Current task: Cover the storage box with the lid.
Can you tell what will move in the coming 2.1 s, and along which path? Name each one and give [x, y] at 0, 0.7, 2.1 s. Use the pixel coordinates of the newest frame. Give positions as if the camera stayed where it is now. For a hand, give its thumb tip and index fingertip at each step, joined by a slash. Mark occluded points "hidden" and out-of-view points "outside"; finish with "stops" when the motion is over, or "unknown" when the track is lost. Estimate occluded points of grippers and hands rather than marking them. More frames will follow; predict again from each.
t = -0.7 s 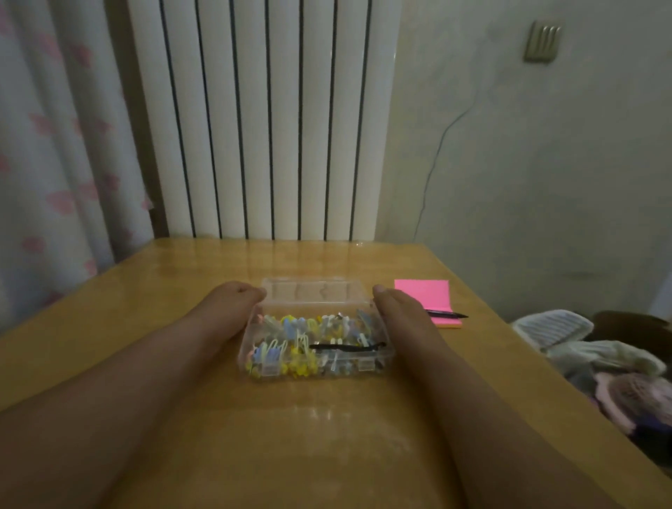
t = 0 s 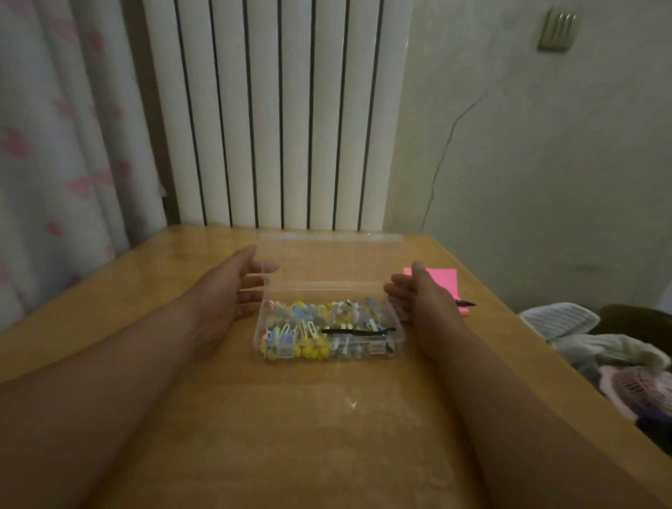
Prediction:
clear plastic storage box with hinged lid: [328, 318] [327, 324] [210, 277]
left hand: [257, 253]/[277, 275] [294, 330]/[278, 307] [185, 294]/[170, 262]
right hand: [413, 268]/[390, 285] [362, 346]/[378, 323] [230, 294]/[249, 272]

